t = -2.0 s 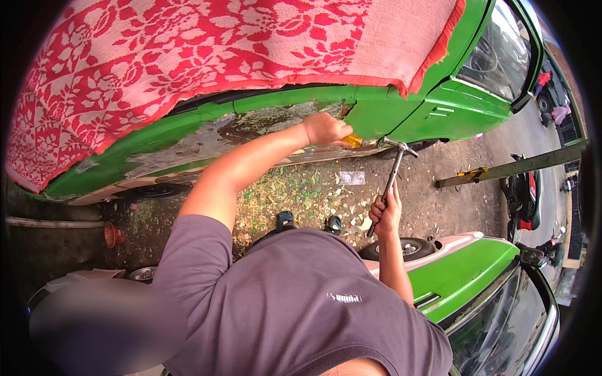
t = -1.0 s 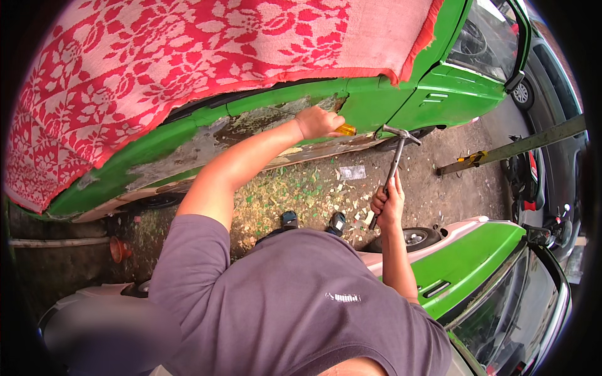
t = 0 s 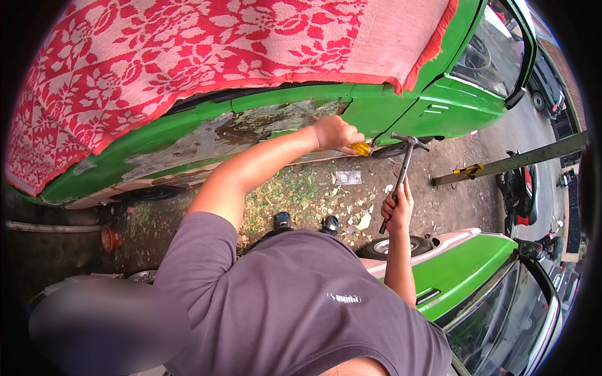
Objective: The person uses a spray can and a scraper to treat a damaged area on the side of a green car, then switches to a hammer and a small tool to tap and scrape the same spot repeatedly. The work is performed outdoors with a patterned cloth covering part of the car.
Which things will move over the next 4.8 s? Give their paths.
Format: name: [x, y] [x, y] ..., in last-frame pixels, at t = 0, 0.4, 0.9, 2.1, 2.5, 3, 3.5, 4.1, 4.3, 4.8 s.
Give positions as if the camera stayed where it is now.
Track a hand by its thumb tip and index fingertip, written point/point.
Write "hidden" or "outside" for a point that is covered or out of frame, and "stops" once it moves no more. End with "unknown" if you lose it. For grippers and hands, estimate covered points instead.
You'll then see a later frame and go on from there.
yellow-handled screwdriver: [358, 147] [354, 154] [353, 152] [360, 140] [357, 143] [357, 141] [360, 136] stops
metal hammer: [403, 173] [412, 177] [407, 177] [390, 176] [398, 173] [388, 171] [390, 173] [390, 170] [412, 168] [396, 166]
left hand: [355, 154]/[353, 140] [350, 160]/[350, 145] [349, 158]/[347, 143] [357, 146]/[354, 133] [354, 149]/[351, 135] [355, 147]/[353, 133] [355, 142]/[353, 130] [353, 140]/[353, 129] stops

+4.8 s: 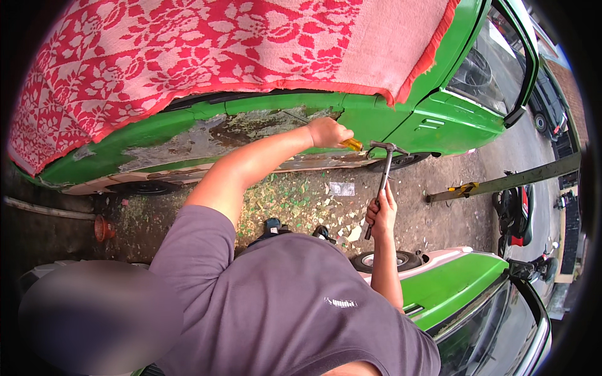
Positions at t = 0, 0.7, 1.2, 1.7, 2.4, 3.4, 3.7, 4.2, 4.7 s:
yellow-handled screwdriver: [351, 143] [353, 139] [351, 140] [354, 134] [354, 137] [345, 140] [345, 147] [351, 154] [333, 167]
metal hammer: [385, 178] [398, 176] [394, 175] [382, 175] [395, 176] [374, 168] [394, 177] [395, 184] [385, 191]
left hand: [345, 147]/[345, 136] [346, 145]/[346, 134] [346, 145]/[344, 135] [350, 140]/[347, 129] [347, 142]/[345, 131] [338, 144]/[338, 133] [337, 147]/[336, 138] [345, 152]/[345, 145] [328, 171]/[329, 160]
right hand: [384, 190]/[387, 179] [391, 188]/[392, 176] [385, 188]/[387, 177] [382, 189]/[385, 177] [386, 187]/[389, 177] [374, 181]/[376, 170] [391, 190]/[394, 179] [391, 196]/[394, 186] [380, 202]/[385, 192]

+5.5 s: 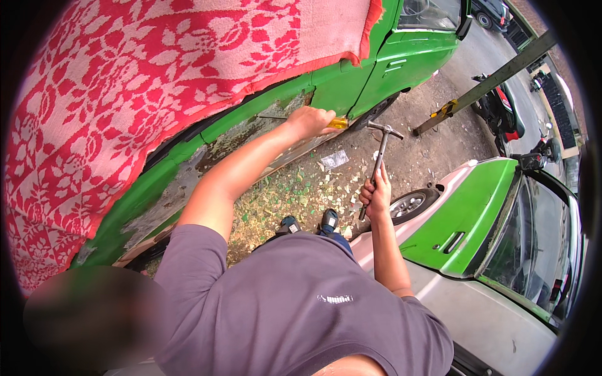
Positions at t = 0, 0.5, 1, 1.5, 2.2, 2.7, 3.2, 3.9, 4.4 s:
yellow-handled screwdriver: [336, 122] [331, 131] [330, 131] [332, 129] [322, 116] [324, 128] [321, 128] [294, 154] [295, 154]
metal hammer: [379, 160] [361, 148] [360, 153] [381, 155] [347, 160] [381, 147] [383, 123] [367, 101] [370, 101]
left hand: [337, 131]/[326, 117] [331, 138]/[321, 125] [330, 138]/[320, 126] [330, 136]/[320, 124] [320, 125]/[310, 115] [322, 136]/[320, 120] [324, 134]/[318, 119] [308, 139]/[289, 143] [300, 136]/[291, 142]
right hand: [374, 171]/[377, 158] [364, 160]/[364, 147] [364, 167]/[364, 155] [377, 167]/[375, 155] [354, 170]/[351, 158] [382, 162]/[382, 148] [387, 137]/[384, 123] [377, 112]/[368, 100] [380, 114]/[370, 101]

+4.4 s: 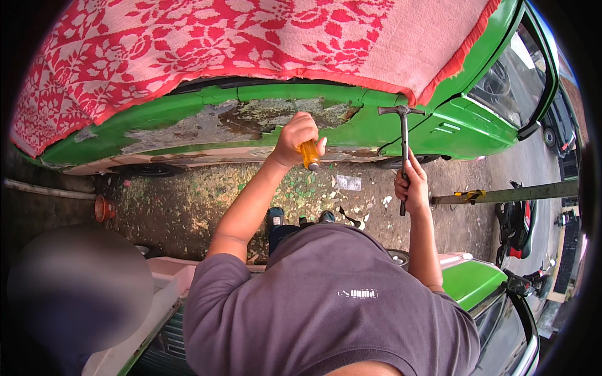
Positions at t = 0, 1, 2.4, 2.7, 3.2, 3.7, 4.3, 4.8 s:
yellow-handled screwdriver: [309, 153] [322, 131] [311, 158] [311, 160] [307, 151] [306, 147] [311, 138] [323, 128]
metal hammer: [405, 146] [395, 165] [355, 202] [346, 210] [339, 201] [336, 189] [350, 191] [389, 172]
left hand: [323, 139]/[312, 140] [331, 118]/[321, 122] [323, 144]/[313, 145] [321, 144]/[314, 145] [316, 137]/[311, 139] [315, 135]/[310, 135] [323, 128]/[314, 130] [333, 120]/[322, 121]
right hand: [407, 162]/[405, 146] [392, 188]/[396, 165] [382, 201]/[373, 196] [380, 207]/[364, 207] [378, 199]/[362, 198] [376, 194]/[358, 191] [377, 194]/[370, 186] [387, 187]/[391, 173]

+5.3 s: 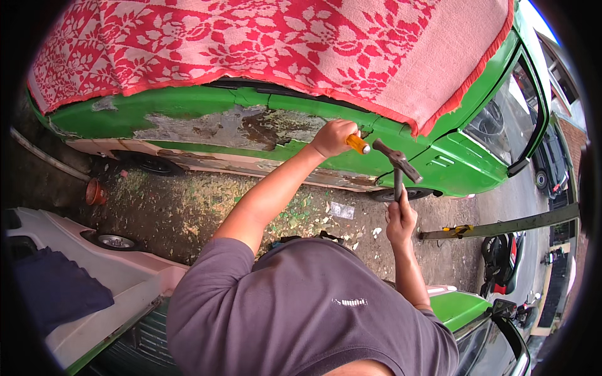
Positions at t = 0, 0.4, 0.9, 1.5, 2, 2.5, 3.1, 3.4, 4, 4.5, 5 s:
yellow-handled screwdriver: [355, 142] [359, 134] [349, 145] [352, 150] [326, 155] [324, 161] [326, 156] [326, 156] [326, 155] [324, 145] [323, 158]
metal hammer: [398, 176] [398, 169] [419, 172] [411, 167] [360, 191] [370, 194] [377, 190] [376, 189] [374, 188] [345, 185] [367, 189]
left hand: [359, 140]/[352, 134] [362, 136]/[356, 129] [348, 144]/[343, 139] [356, 146]/[350, 141] [336, 140]/[328, 142] [334, 150]/[327, 150] [335, 144]/[328, 144] unknown
right hand: [392, 203]/[401, 185] [393, 194]/[400, 176] [406, 201]/[416, 184] [403, 195]/[410, 177] [372, 213]/[374, 195] [372, 216]/[375, 199] [377, 215]/[383, 198] [377, 214]/[382, 197] [376, 213]/[382, 196] [361, 212]/[361, 192] [368, 213]/[372, 195]

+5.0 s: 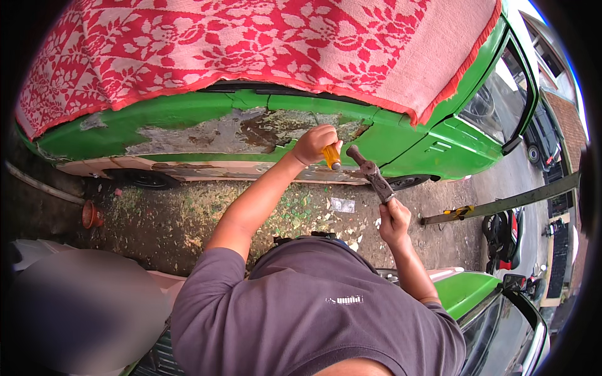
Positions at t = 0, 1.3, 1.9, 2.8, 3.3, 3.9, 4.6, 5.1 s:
yellow-handled screwdriver: [330, 155] [332, 146] [341, 135] [355, 121] [356, 120] [349, 152] [339, 152] [336, 146]
metal hammer: [378, 182] [369, 188] [378, 171] [411, 156] [396, 154] [413, 156] [392, 187] [376, 187]
left hand: [340, 143]/[332, 143] [342, 137]/[332, 137] [350, 126]/[339, 126] [360, 119]/[348, 116] [356, 121]/[347, 115] [354, 140]/[343, 141] [345, 138]/[339, 139] [345, 134]/[337, 136]
right hand: [380, 206]/[384, 187] [373, 208]/[378, 193] [383, 199]/[386, 180] [403, 187]/[411, 167] [402, 186]/[410, 165] [405, 185]/[411, 165] [391, 208]/[397, 192] [382, 210]/[388, 193]

